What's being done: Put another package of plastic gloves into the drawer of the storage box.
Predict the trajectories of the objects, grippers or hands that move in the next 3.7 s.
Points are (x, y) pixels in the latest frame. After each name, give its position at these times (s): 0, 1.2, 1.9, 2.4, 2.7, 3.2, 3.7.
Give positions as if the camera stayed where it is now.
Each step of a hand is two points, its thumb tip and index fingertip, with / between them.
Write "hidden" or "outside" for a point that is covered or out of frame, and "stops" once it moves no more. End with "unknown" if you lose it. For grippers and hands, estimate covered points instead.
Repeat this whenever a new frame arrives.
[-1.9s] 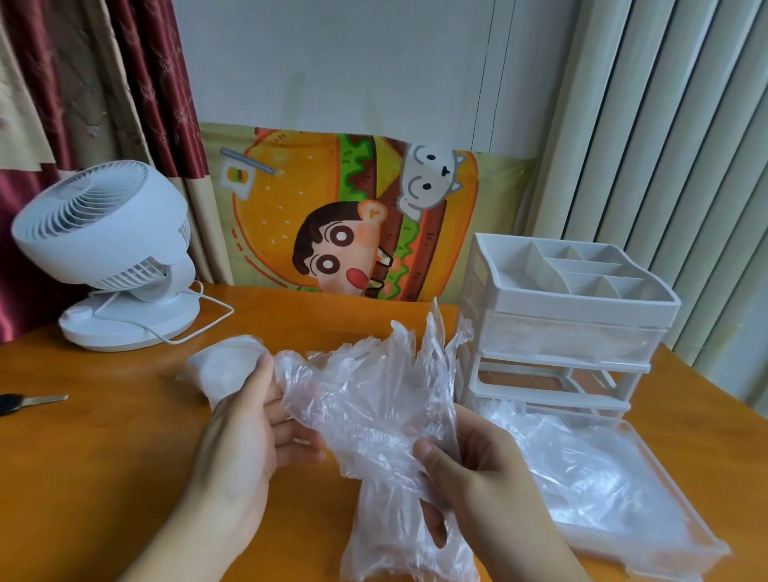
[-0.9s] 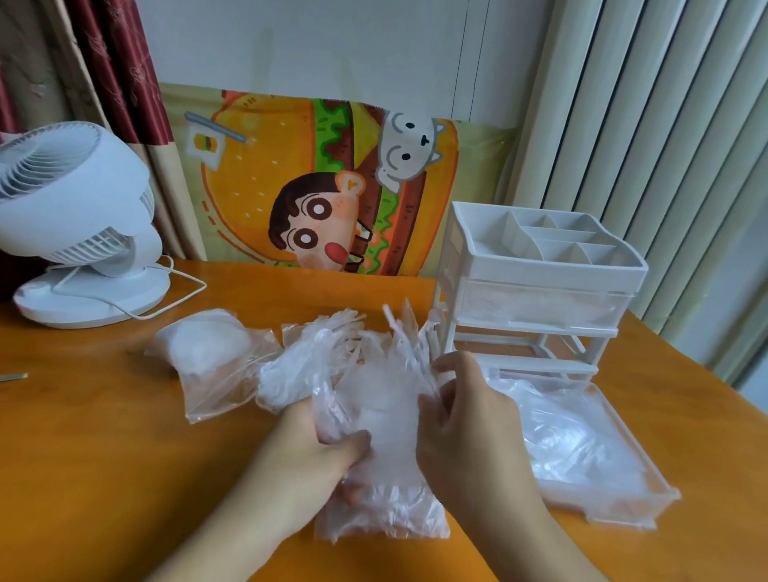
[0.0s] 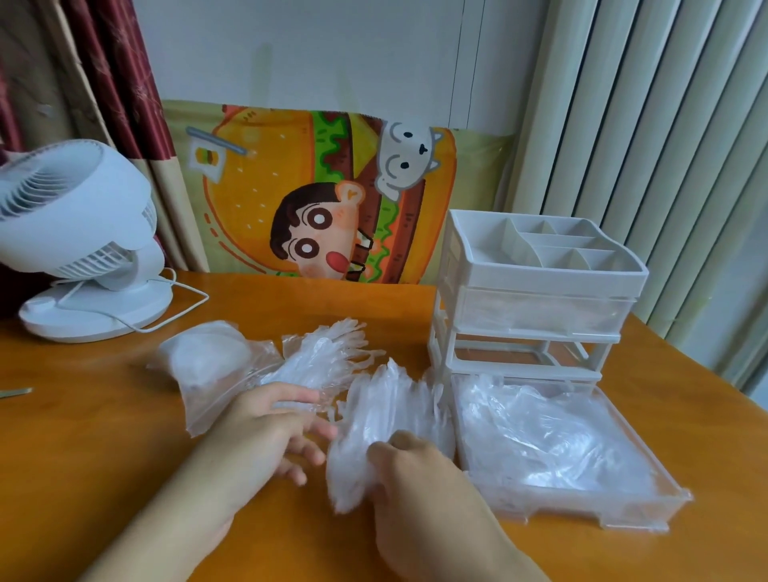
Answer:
stack of clear plastic gloves: (382, 430) (380, 409) (371, 408) (385, 406) (380, 419) (379, 406) (372, 387)
left hand: (292, 435)/(318, 405) (363, 474)/(368, 436) (362, 403)/(344, 404) (379, 416)/(353, 431) (388, 442)/(382, 424) (381, 454)/(394, 384) (370, 439)/(370, 355)
right hand: (379, 481)/(367, 469) (344, 447)/(375, 434) (416, 412)/(426, 444) (405, 408)/(422, 448) (393, 427)/(417, 461) (403, 390)/(400, 436) (412, 398)/(389, 408)

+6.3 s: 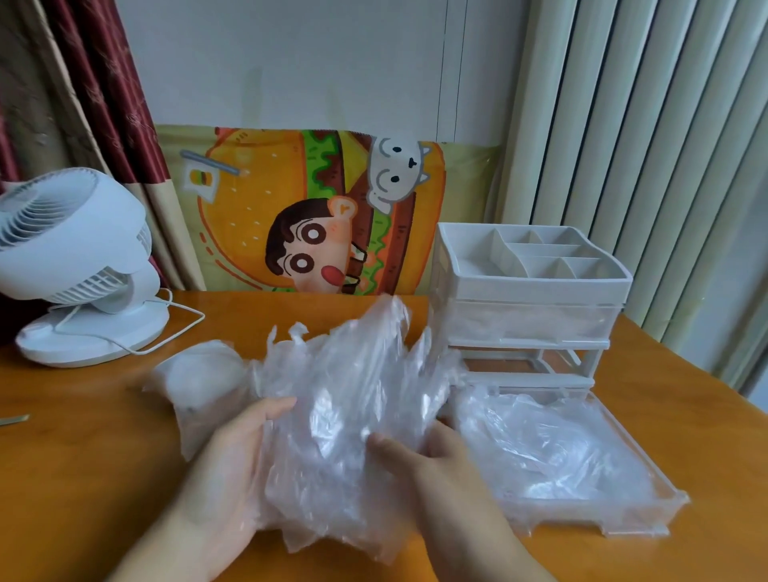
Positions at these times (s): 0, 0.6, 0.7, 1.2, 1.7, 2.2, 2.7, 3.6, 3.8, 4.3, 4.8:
stack of clear plastic gloves: (348, 432) (356, 417) (356, 423) (333, 396) (338, 403) (348, 408) (363, 416) (349, 442) (311, 430) (333, 483) (349, 475)
left hand: (313, 417)/(321, 422) (333, 414)/(323, 386) (338, 419)/(333, 389) (306, 402)/(300, 380) (309, 405)/(306, 376) (312, 408)/(315, 391) (292, 403)/(287, 383) (300, 479)/(289, 419) (290, 445)/(283, 399) (322, 448)/(291, 476) (353, 415)/(307, 465)
right hand: (371, 442)/(364, 430) (394, 410)/(389, 401) (390, 417)/(388, 404) (434, 376)/(431, 406) (407, 395)/(381, 391) (399, 390)/(390, 411) (440, 392)/(427, 403) (467, 382)/(454, 403) (550, 312)/(530, 348) (369, 437)/(387, 467) (376, 427)/(393, 459)

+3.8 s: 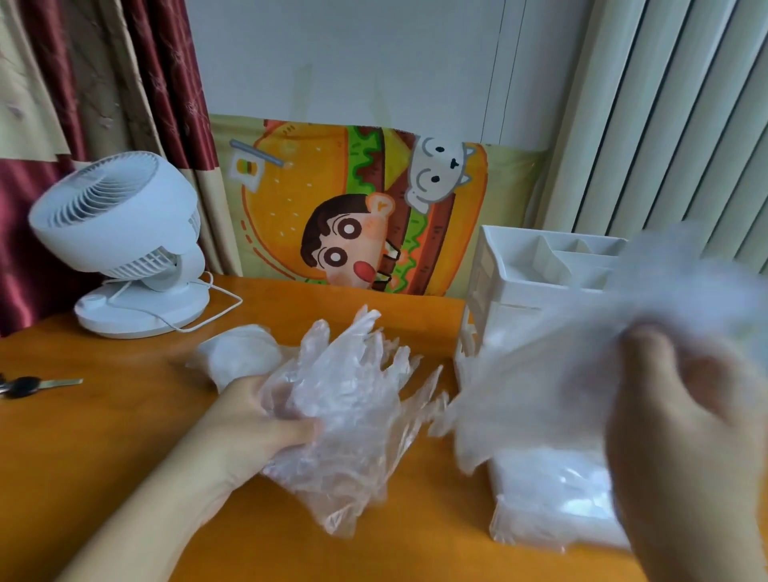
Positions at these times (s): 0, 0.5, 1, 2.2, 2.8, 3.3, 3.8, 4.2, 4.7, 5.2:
stack of clear plastic gloves: (354, 420) (369, 475) (388, 469) (394, 458) (378, 441) (383, 394) (382, 410) (370, 388) (384, 397) (369, 424)
left hand: (328, 433)/(322, 387) (356, 439)/(326, 463) (394, 410)/(347, 453) (388, 414)/(372, 466) (377, 402)/(387, 403) (378, 373)/(355, 356) (377, 415)/(370, 375) (352, 383)/(323, 347) unknown
right hand: (616, 324)/(588, 360) (407, 433)/(425, 465) (415, 424)/(432, 457) (412, 425)/(438, 459) (413, 441)/(403, 393) (416, 436)/(399, 424) (418, 431)/(401, 423) (409, 441)/(399, 430) (434, 428)/(427, 393) (424, 438)/(405, 388)

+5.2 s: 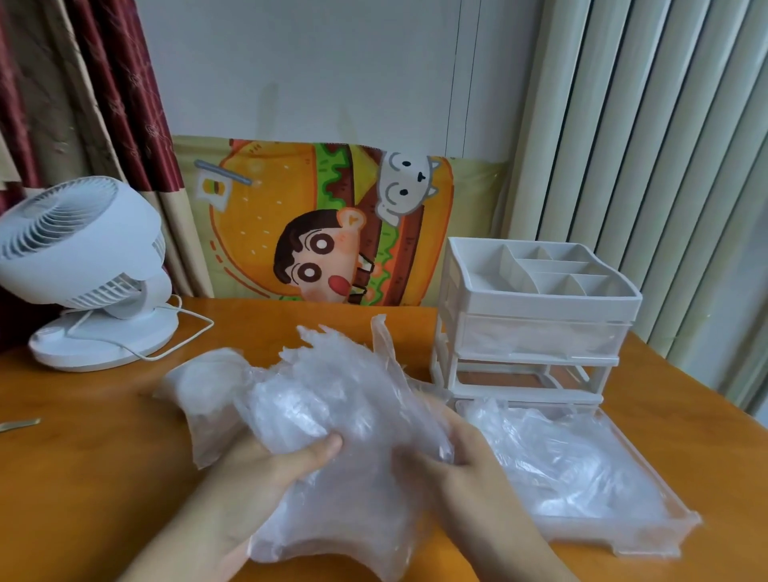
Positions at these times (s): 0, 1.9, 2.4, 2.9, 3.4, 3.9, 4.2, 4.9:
stack of clear plastic gloves: (342, 444) (329, 431) (354, 418) (478, 367) (581, 467) (577, 470) (569, 469) (567, 476)
left hand: (350, 439)/(336, 403) (307, 399)/(297, 388) unknown
right hand: (398, 453)/(375, 405) (404, 454)/(375, 419) (405, 424)/(429, 386) (552, 361)/(543, 357) (612, 436)/(641, 443) (631, 435)/(654, 450) (625, 445)/(643, 457) (625, 451)/(632, 456)

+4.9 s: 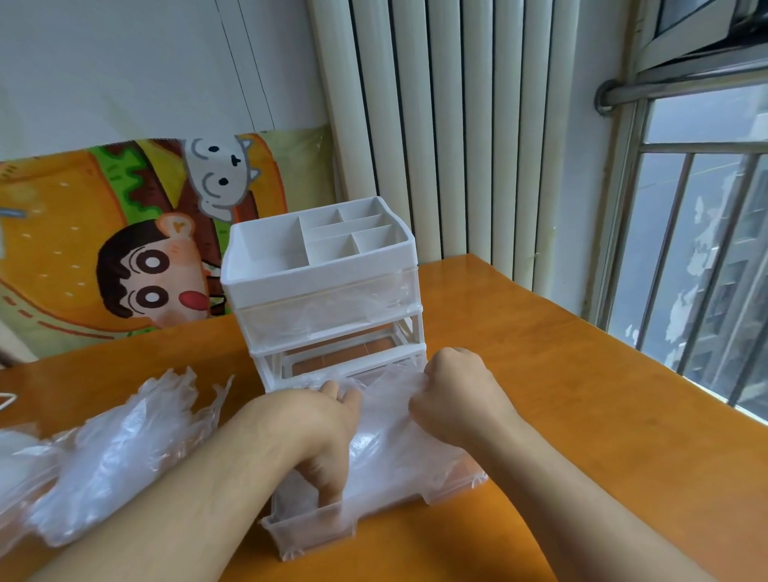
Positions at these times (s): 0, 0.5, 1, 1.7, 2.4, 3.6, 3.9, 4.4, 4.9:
stack of clear plastic gloves: (382, 442) (380, 441) (350, 444) (332, 439) (323, 449) (329, 459) (338, 450) (337, 455) (316, 465)
left hand: (322, 509)/(361, 397) (351, 500)/(371, 393) (351, 496)/(376, 404) (393, 452)/(337, 374) (344, 386)/(367, 354) (367, 429)/(360, 387) (344, 474)/(332, 403) (374, 452)/(345, 413) (362, 455)/(332, 400)
right hand: (433, 395)/(431, 401) (436, 372)/(432, 379) (400, 430)/(381, 420) (410, 466)/(361, 381) (401, 454)/(362, 408) (358, 478)/(364, 395) (383, 486)/(386, 394) (400, 473)/(378, 405) (393, 455)/(365, 399)

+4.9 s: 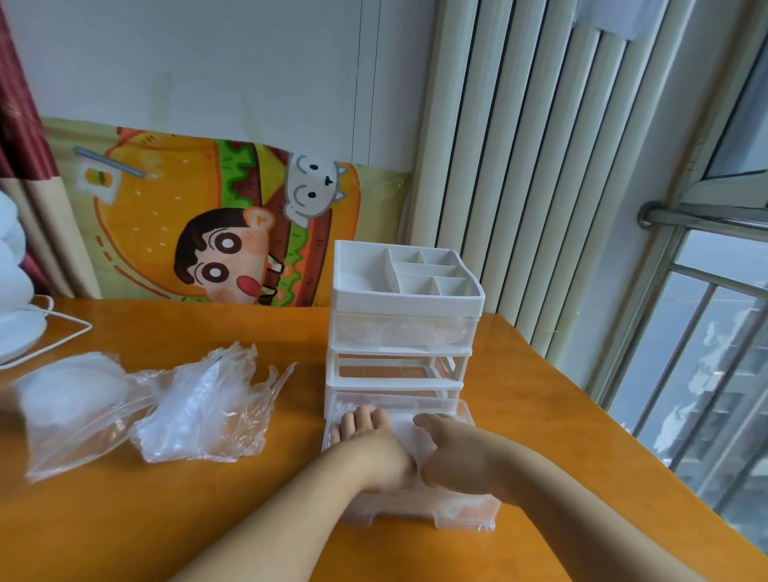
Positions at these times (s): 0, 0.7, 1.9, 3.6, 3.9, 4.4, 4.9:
stack of clear plastic gloves: (410, 450) (299, 440) stops
single clear plastic glove: hidden (191, 381) (221, 392) (170, 519) (111, 526) stops
small bunch of clear plastic gloves: (204, 408) (204, 408) (204, 408) (212, 390) (199, 345) (274, 391) (255, 416)
left hand: (400, 462)/(377, 409) (237, 422)/(273, 375) (215, 447)/(233, 410) (174, 423)/(183, 418) (124, 365)/(142, 351) (174, 398)/(192, 392) (179, 388)/(180, 414)
right hand: (436, 467)/(412, 416) (437, 428)/(390, 415) (290, 365)/(278, 391) (249, 495)/(259, 471) (171, 478)/(190, 463) (250, 399)/(258, 386) (248, 421)/(250, 405)

